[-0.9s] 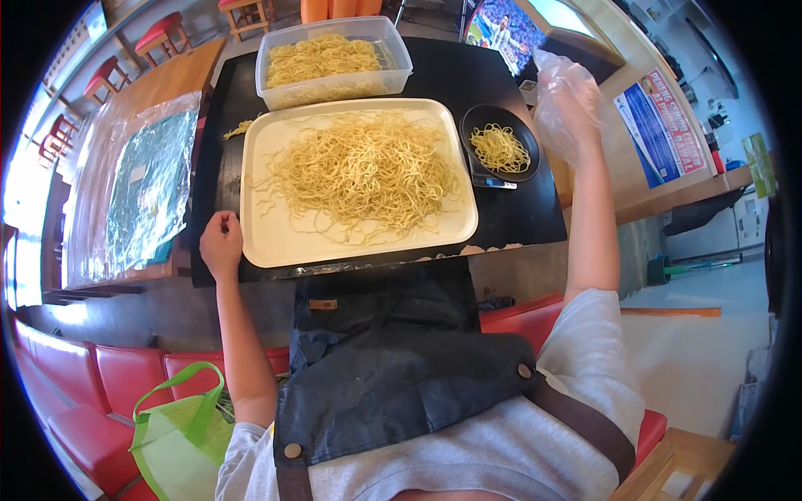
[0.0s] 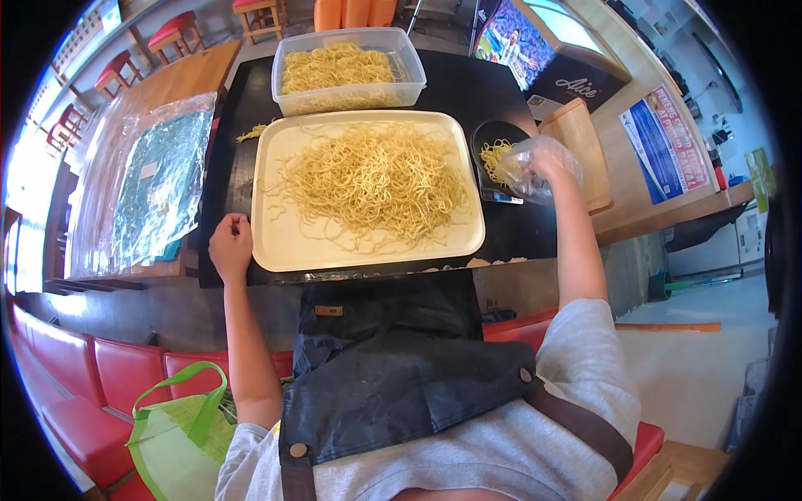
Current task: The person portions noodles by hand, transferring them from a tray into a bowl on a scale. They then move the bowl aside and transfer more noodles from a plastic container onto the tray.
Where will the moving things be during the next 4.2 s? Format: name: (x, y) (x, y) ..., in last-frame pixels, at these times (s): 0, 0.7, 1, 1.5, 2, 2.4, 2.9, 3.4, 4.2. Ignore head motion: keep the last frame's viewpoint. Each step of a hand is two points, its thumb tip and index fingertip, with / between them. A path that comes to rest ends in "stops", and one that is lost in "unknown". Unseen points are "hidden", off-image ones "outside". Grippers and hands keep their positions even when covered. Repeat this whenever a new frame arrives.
small portion of yellow noodles: (499, 159) (499, 159) (499, 159) (499, 159) (498, 167) (473, 123) (437, 67) (398, 19) hidden
right hand: (532, 159)/(534, 150) (620, 45)/(578, 36) (509, 70)/(497, 79) (503, 145)/(510, 142) (500, 150)/(501, 149) (489, 154)/(491, 153) (483, 155)/(486, 152) (434, 36)/(430, 31) (367, 51)/(365, 48)

